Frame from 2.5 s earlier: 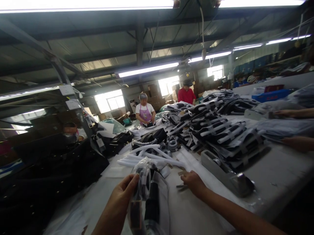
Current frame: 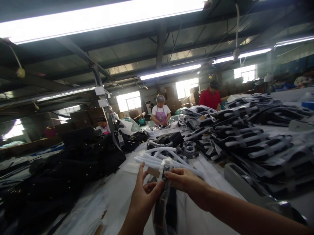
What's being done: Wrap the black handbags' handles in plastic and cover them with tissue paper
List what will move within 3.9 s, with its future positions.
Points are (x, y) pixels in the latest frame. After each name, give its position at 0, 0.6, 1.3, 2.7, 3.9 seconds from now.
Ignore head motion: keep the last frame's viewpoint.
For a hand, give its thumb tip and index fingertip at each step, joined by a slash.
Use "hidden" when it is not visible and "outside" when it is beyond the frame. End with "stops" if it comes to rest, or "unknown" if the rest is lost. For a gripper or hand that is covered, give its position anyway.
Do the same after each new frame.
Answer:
black handbag with plastic-wrapped handles: (166, 204) (167, 208) (169, 201) (190, 207) (197, 209)
small paper strip: (154, 172) (154, 179) (154, 178) (165, 193) (169, 189)
left hand: (163, 178)/(144, 164) (167, 183)/(166, 177) (169, 186)/(165, 181) (160, 196)/(163, 187) (174, 192)/(171, 187)
right hand: (165, 172)/(162, 178) (164, 177)/(166, 184) (172, 185)/(168, 178) (167, 189)/(169, 187) (177, 194)/(174, 188)

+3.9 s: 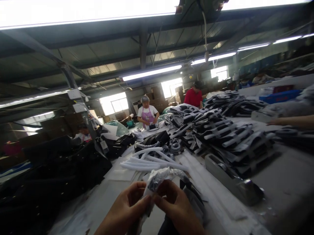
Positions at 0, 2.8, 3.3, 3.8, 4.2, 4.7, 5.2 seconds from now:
black handbag with plastic-wrapped handles: (174, 206) (168, 187) (166, 196) (164, 204) (160, 217) (144, 229) (130, 234)
small paper strip: (148, 192) hidden hidden (154, 195) (151, 196) (146, 189) (140, 186)
right hand: (155, 195)/(154, 189) (151, 202)/(161, 202) unknown

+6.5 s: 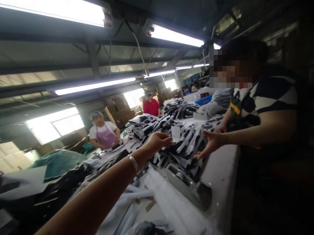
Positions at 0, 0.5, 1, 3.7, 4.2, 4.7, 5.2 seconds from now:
left hand: (174, 137)/(172, 141) (194, 141)/(195, 141) outside unknown

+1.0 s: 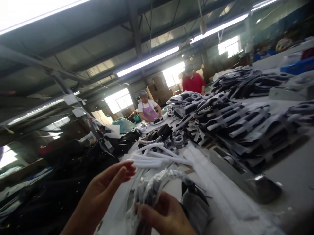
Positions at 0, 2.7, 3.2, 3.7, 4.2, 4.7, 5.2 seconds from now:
brown hang tag with string: outside outside outside (76, 226) outside (128, 230) (141, 222)
small translucent plastic pouch: hidden hidden hidden (68, 208) (92, 216) hidden hidden
left hand: (129, 169)/(133, 165) outside/(96, 233) outside (63, 211)/(71, 206) (86, 216)/(96, 217) (117, 223)/(131, 200) (132, 185)/(138, 181)

